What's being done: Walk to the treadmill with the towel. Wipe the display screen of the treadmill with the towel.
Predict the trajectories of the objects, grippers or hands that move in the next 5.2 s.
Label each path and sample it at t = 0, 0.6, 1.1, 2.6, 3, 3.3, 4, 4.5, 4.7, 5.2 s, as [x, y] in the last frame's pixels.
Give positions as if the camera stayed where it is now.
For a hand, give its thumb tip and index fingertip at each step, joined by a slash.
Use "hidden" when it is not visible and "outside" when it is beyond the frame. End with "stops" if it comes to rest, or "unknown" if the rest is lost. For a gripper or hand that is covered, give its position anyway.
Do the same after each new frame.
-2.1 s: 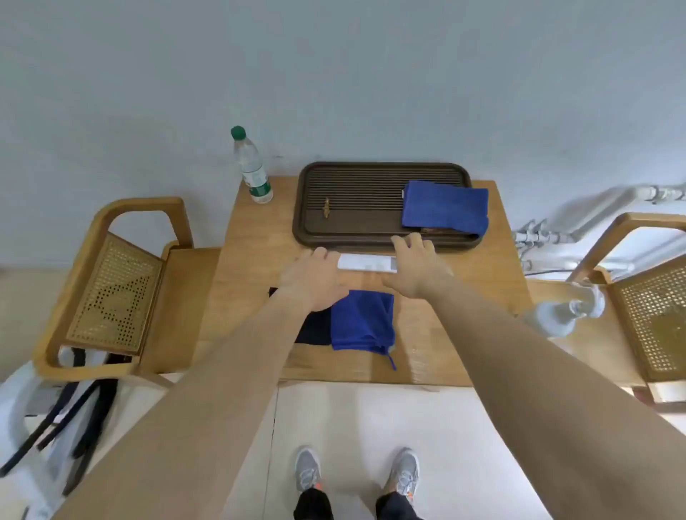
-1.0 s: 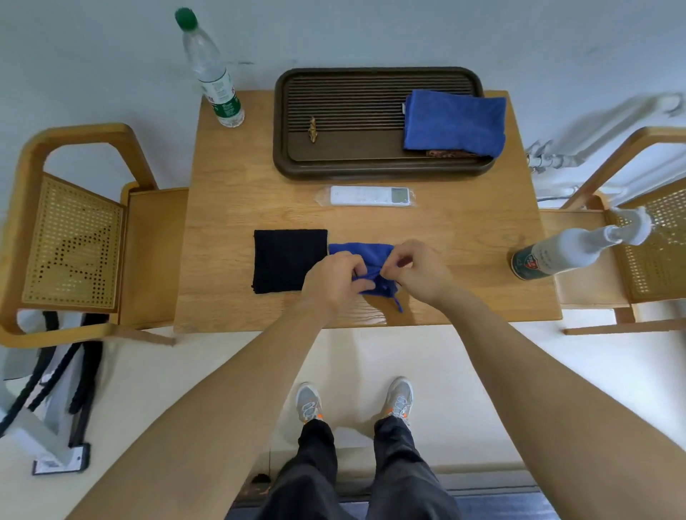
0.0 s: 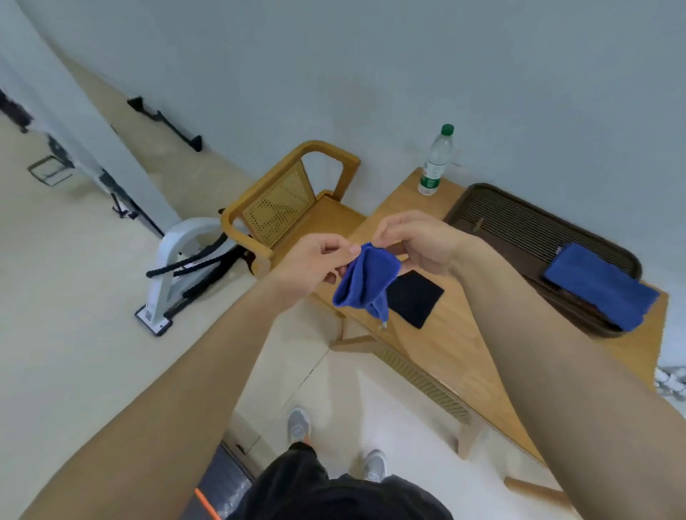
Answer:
blue towel with hanging loop: [368, 279] [113, 273] outside outside hidden hidden hidden hidden hidden hidden
left hand: [356, 248]/[355, 265] [122, 285]/[110, 282] outside outside unknown
right hand: [373, 246]/[378, 249] [105, 244]/[107, 248] outside outside unknown

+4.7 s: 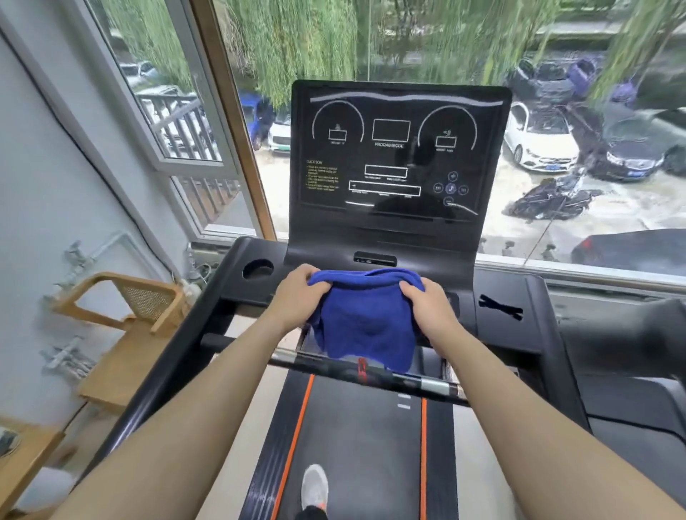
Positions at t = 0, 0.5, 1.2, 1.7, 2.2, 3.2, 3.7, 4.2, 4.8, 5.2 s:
blue towel with hanging loop: [366, 315] [335, 230] [338, 117] [327, 174] [321, 182] [389, 116] [391, 116] [376, 135] [422, 195] [468, 124]
left hand: [324, 280]/[324, 284] [311, 196]/[311, 201] [315, 104]/[324, 99] [324, 178]/[314, 149] [318, 184]/[306, 158] [383, 118]/[371, 83] [380, 120]/[368, 92] [369, 143]/[357, 117] [411, 200]/[414, 168] [459, 132]/[455, 96]
right hand: [403, 286]/[393, 289] [364, 218]/[359, 217] [359, 95]/[355, 84] [333, 186]/[331, 153] [326, 193]/[323, 161] [394, 128]/[411, 97] [392, 124]/[411, 93] [381, 145]/[392, 113] [424, 209]/[442, 179] [469, 136]/[496, 107]

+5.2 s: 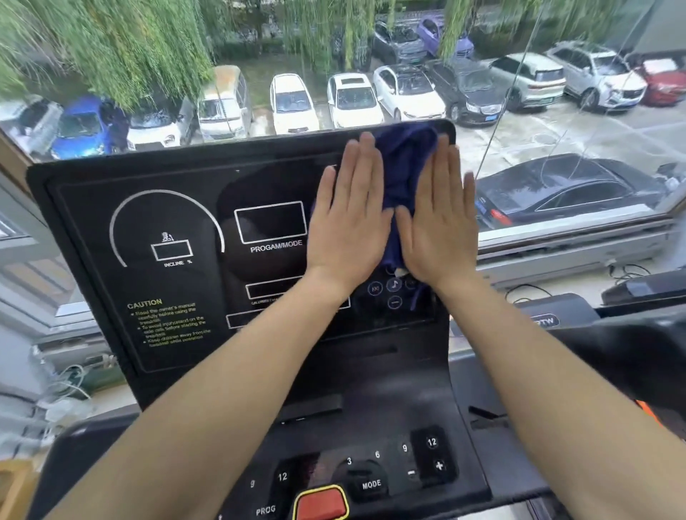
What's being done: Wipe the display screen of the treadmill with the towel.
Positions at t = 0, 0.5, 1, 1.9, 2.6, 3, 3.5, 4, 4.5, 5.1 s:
blue towel with hanging loop: [399, 188] [394, 194] [154, 217] [153, 291] [300, 266] [155, 317] [289, 331] [391, 187] [361, 330] [284, 382]
left hand: [388, 204]/[369, 149] [380, 210]/[371, 159] [156, 225]/[106, 180] [159, 307]/[135, 271] [305, 278]/[292, 230] [168, 325]/[128, 285] [304, 346]/[289, 303] [384, 191]/[384, 138] [353, 342]/[367, 312] [265, 372]/[275, 364]
right hand: [404, 203]/[434, 153] [397, 207]/[427, 154] [168, 224]/[167, 157] [181, 307]/[158, 258] [317, 282]/[318, 235] [175, 330]/[156, 284] [319, 344]/[305, 304] [406, 193]/[428, 137] [387, 337]/[388, 307] [307, 364]/[301, 361]

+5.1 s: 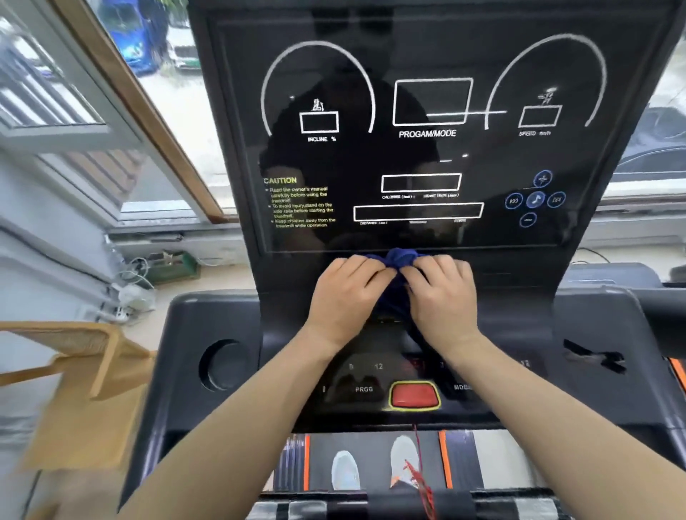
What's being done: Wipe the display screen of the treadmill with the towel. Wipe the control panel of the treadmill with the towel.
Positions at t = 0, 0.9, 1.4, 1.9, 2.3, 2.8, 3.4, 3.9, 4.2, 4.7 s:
blue towel with hanging loop: [393, 284] [500, 296] [594, 121] [473, 235] [313, 231] [303, 234] [304, 312] [323, 382] [319, 384] [317, 374]
left hand: [377, 271]/[386, 266] [485, 272]/[488, 269] [582, 77]/[587, 73] [457, 233]/[464, 230] [279, 206]/[283, 195] [275, 213]/[278, 201] [281, 286]/[312, 285] [266, 321]/[277, 319] [282, 333]/[293, 335] [310, 396]/[299, 358]
right hand: [417, 270]/[411, 267] [517, 275]/[510, 267] [632, 85]/[622, 71] [489, 238]/[482, 229] [308, 200]/[309, 194] [308, 203]/[307, 199] [312, 271]/[307, 251] [364, 356]/[385, 348] [379, 301]/[385, 310] [321, 393]/[327, 347]

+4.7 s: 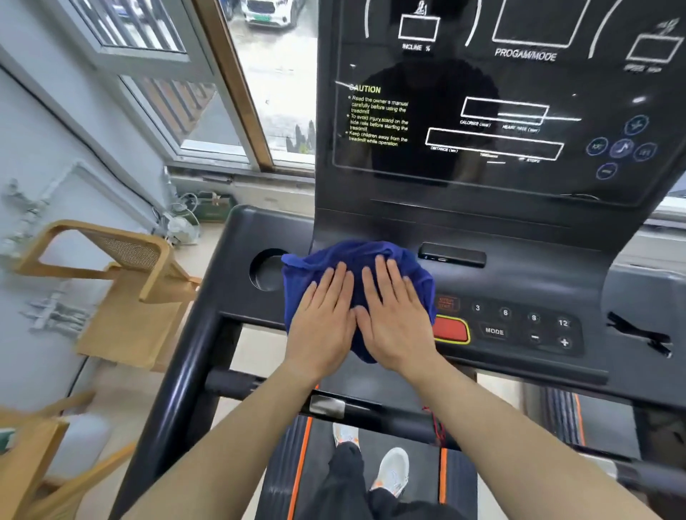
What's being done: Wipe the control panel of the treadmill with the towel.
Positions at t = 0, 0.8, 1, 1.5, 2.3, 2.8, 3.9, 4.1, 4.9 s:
blue towel with hanging loop: [358, 292] [357, 285] [373, 295] [474, 317] [549, 334] [560, 330] [360, 308] [369, 294] [456, 278]
left hand: [349, 309]/[343, 277] [355, 285]/[349, 253] [371, 303]/[368, 269] [481, 329]/[481, 291] [549, 352]/[559, 316] [558, 332]/[574, 300] [340, 320]/[336, 292] [355, 299]/[352, 270] [450, 278]/[458, 240]
right hand: [360, 306]/[372, 270] [359, 292]/[366, 254] [374, 315]/[387, 278] [489, 329]/[503, 297] [567, 346]/[576, 321] [570, 336]/[589, 307] [352, 323]/[352, 282] [367, 299]/[372, 262] [472, 289]/[478, 247]

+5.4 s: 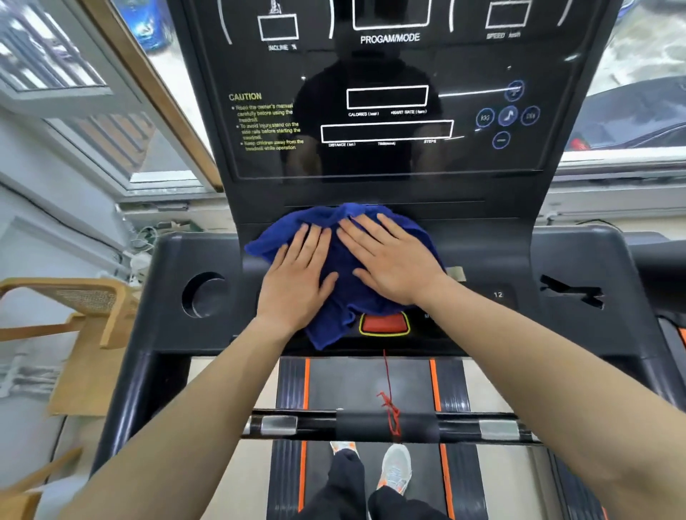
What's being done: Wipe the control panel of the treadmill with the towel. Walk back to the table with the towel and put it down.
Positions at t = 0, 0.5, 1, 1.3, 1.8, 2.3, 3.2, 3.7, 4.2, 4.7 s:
blue towel with hanging loop: [343, 268] [459, 280] [485, 290] [404, 312] [299, 322] [479, 327] [452, 383] [216, 506] outside outside
left hand: [330, 274]/[321, 233] [462, 284]/[465, 243] [492, 290]/[493, 252] [399, 326]/[397, 287] [304, 338]/[293, 308] [481, 346]/[484, 305] [432, 375]/[411, 377] [121, 511]/[130, 486] outside unknown
right hand: [359, 271]/[349, 230] [474, 297]/[483, 261] [495, 294]/[509, 264] [406, 340]/[414, 294] [310, 353]/[311, 308] [495, 352]/[498, 315] [491, 344]/[490, 344] [205, 451]/[202, 466] outside outside

